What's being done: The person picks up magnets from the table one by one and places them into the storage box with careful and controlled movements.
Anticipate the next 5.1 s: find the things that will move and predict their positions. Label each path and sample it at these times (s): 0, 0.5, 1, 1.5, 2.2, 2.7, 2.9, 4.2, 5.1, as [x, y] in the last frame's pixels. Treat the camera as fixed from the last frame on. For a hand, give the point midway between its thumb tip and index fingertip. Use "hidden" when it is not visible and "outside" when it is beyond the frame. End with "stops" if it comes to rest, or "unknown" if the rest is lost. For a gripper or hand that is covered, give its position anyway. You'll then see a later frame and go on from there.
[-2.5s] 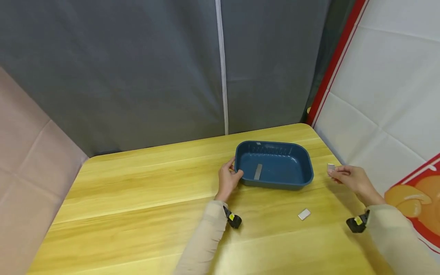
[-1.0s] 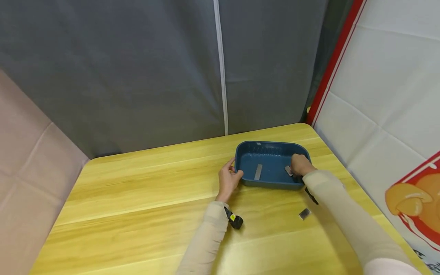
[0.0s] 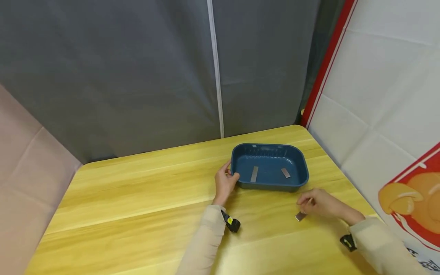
small silver rectangular magnet: [300, 215] [299, 215] [300, 216] [299, 214] [302, 210] [300, 206] [300, 203] [303, 180] [290, 165]
right hand: [301, 208] [302, 218] [306, 219] [305, 219] [309, 216] [306, 213] [305, 212] [305, 185] [294, 166]

